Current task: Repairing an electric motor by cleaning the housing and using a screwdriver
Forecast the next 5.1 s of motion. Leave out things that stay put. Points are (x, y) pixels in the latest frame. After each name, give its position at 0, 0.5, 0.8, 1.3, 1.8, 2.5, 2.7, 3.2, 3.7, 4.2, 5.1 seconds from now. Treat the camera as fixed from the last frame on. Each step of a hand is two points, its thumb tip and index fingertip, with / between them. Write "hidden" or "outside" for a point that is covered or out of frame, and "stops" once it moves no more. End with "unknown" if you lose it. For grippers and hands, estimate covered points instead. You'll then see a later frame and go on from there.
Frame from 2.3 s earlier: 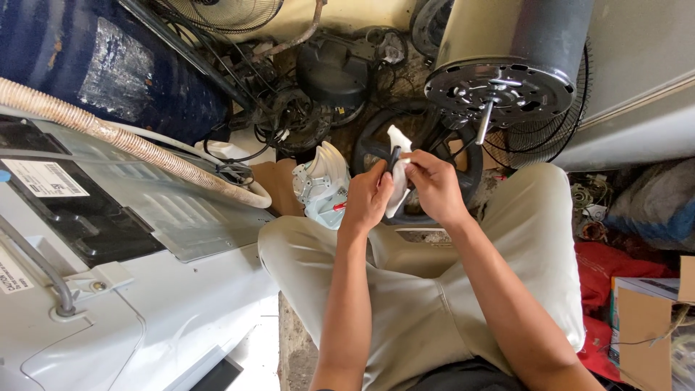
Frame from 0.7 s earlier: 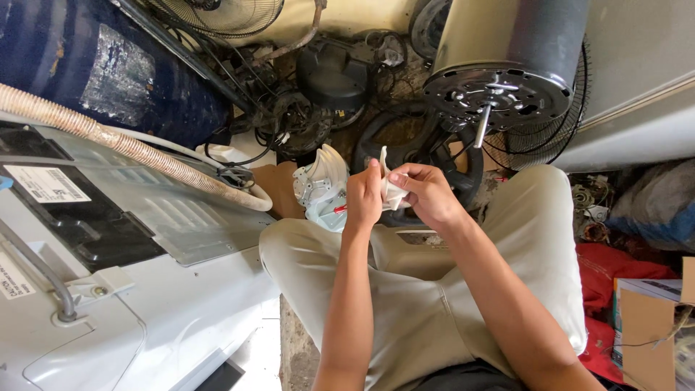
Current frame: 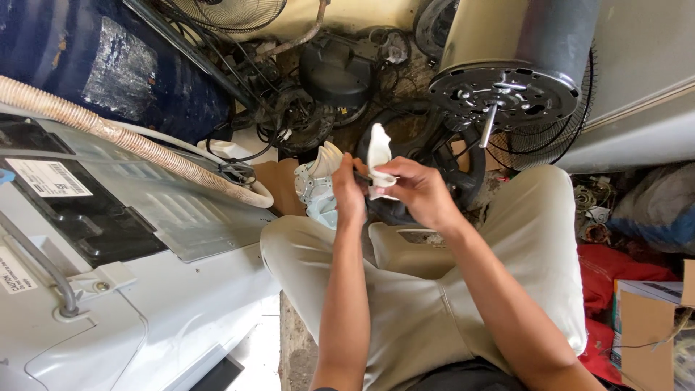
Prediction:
white cloth rag: (379, 163) (385, 187) (381, 170) (382, 179) (386, 202) (382, 154) (391, 187) (439, 198) (559, 15) (453, 31) (517, 47)
small black plastic knob: (364, 179) (374, 176) (369, 180) (373, 174) (378, 168) (384, 176) (346, 171) (320, 171) (337, 158) (341, 160) (354, 164)
left hand: (347, 153)/(365, 173) (350, 157)/(363, 182) (346, 158)/(360, 185) (349, 158)/(359, 183) (391, 168)/(388, 169) (390, 181)/(385, 181) (361, 173)/(359, 172) (319, 159)/(326, 172) (344, 155)/(336, 183) (348, 155)/(335, 183) (360, 158)/(348, 180)
right hand: (377, 188)/(374, 173) (393, 175)/(385, 172) (385, 180)/(380, 178) (379, 182)/(377, 171) (386, 182)/(383, 184) (390, 167)/(386, 159) (397, 165)/(396, 161) (445, 198)/(447, 170) (574, 34)/(605, 25) (514, 54)/(476, 22) unknown

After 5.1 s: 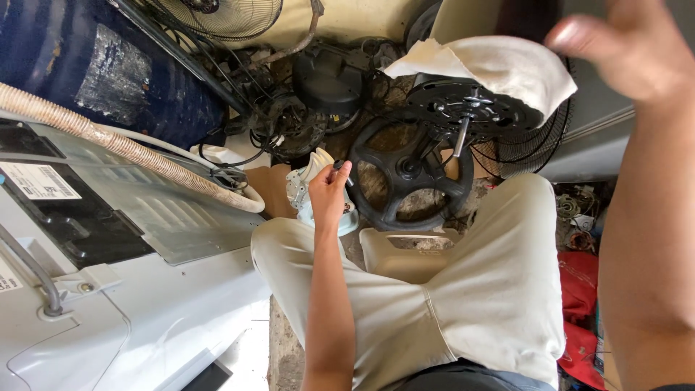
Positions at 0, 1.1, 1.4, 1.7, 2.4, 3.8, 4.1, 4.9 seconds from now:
small black plastic knob: (342, 171) (361, 170) (368, 178) (372, 177) (379, 193) (297, 177) (296, 176) (304, 174)
left hand: (347, 164)/(336, 185) (340, 175)/(357, 166) (349, 178)/(364, 171) (383, 177)/(384, 173) (377, 194)/(392, 189) (300, 179)/(304, 169) (303, 183)/(302, 172) (311, 178)/(309, 170)

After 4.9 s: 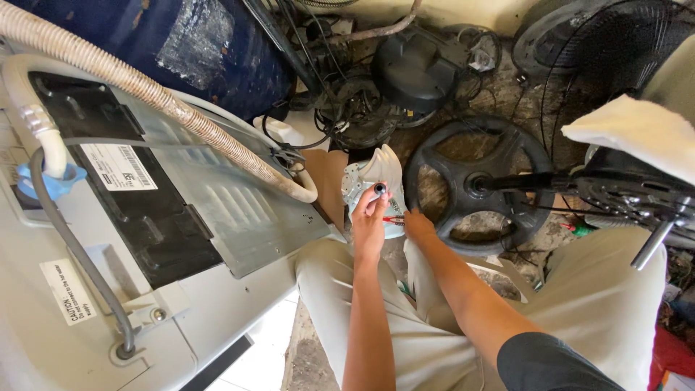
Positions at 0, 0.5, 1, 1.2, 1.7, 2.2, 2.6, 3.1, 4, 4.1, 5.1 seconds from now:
small black plastic knob: (379, 189) (377, 179) (433, 203) (493, 239) outside outside outside outside outside outside outside
screwdriver with stars-and-stripes handle: (395, 219) (412, 184) (580, 291) outside hidden hidden hidden hidden hidden hidden hidden
left hand: (386, 195)/(385, 185) (383, 185)/(382, 175) (431, 212)/(446, 206) (493, 250)/(506, 239) outside outside outside outside outside outside outside
right hand: (405, 226)/(408, 216) (416, 190)/(423, 177) (496, 250)/(511, 214) (557, 322)/(562, 281) outside unknown

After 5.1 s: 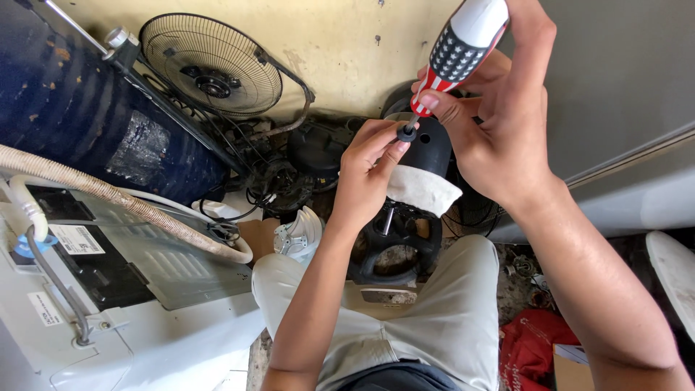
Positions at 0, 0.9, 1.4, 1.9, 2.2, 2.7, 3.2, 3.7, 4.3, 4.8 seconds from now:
small black plastic knob: (407, 133) (430, 118) (437, 115) (445, 113) (444, 123) (433, 128) (426, 135) hidden hidden hidden
screwdriver with stars-and-stripes handle: (446, 65) (467, 67) (477, 60) (483, 54) (483, 69) (473, 84) (463, 94) (450, 101) (432, 105) (433, 101)
left hand: (402, 142)/(414, 125) (428, 124)/(437, 109) (436, 125)/(444, 114) (445, 124)/(449, 104) (443, 132)/(448, 115) (432, 136)/(433, 119) (426, 143)/(429, 128) (424, 142)/(424, 131) (409, 145)/(413, 129) (427, 150)/(427, 123)
right hand: (420, 91)/(496, 5) (440, 95)/(508, 10) (450, 89)/(518, 10) (457, 81)/(519, 9) (456, 97)/(519, 26) (447, 110)/(506, 48) (443, 118)/(492, 63) (435, 124)/(473, 72) (423, 129)/(450, 77) (424, 126)/(447, 71)

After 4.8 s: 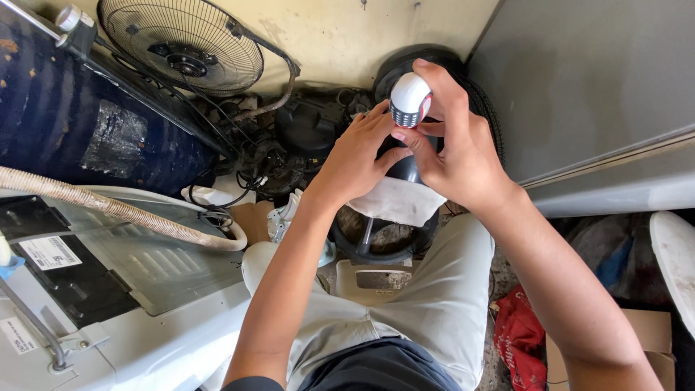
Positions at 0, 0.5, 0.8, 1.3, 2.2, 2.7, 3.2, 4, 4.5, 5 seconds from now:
screwdriver with stars-and-stripes handle: (408, 105) (425, 91) (438, 78) (416, 100) (431, 98) (408, 101) (420, 97) (407, 100) (410, 98) (412, 104)
left hand: (409, 149)/(410, 118) (412, 144)/(413, 114) (413, 146)/(412, 122) (410, 148)/(403, 120) (415, 148)/(410, 136) (409, 145)/(404, 124) (415, 146)/(409, 122) (411, 147)/(408, 126) (414, 148)/(411, 117) (413, 147)/(407, 114)
right hand: (400, 131)/(423, 71) (401, 121)/(445, 53) (413, 107)/(466, 28) (399, 126)/(429, 63) (406, 124)/(450, 57) (396, 126)/(419, 66) (398, 124)/(436, 61) (395, 124)/(416, 62) (395, 125)/(420, 59) (394, 128)/(427, 70)

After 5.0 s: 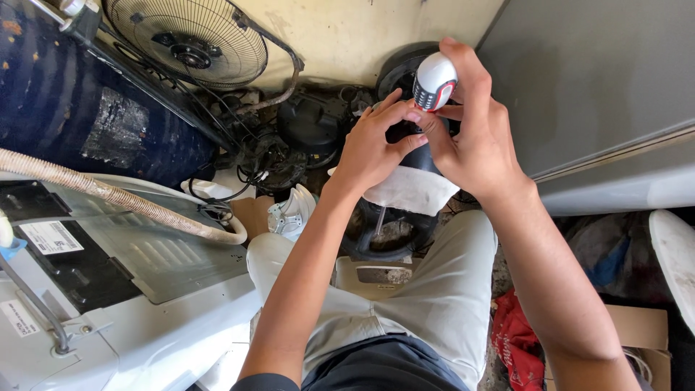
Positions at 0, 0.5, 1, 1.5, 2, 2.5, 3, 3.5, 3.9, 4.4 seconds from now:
screwdriver with stars-and-stripes handle: (432, 87) (440, 89) (429, 90) (444, 84) (446, 88) (444, 93) (446, 84) (438, 89) (449, 81) (450, 85)
left hand: (425, 136)/(419, 104) (427, 138)/(423, 120) (422, 139)/(416, 105) (429, 137)/(418, 128) (429, 139)/(421, 129) (429, 138)/(422, 127) (429, 141)/(420, 130) (428, 139)/(423, 111) (431, 140)/(424, 129) (431, 139)/(423, 129)
right hand: (411, 112)/(450, 51) (422, 112)/(461, 52) (411, 114)/(446, 55) (424, 108)/(465, 48) (426, 112)/(467, 52) (423, 114)/(466, 58) (425, 108)/(464, 47) (418, 111)/(456, 54) (430, 106)/(470, 43) (427, 108)/(470, 48)

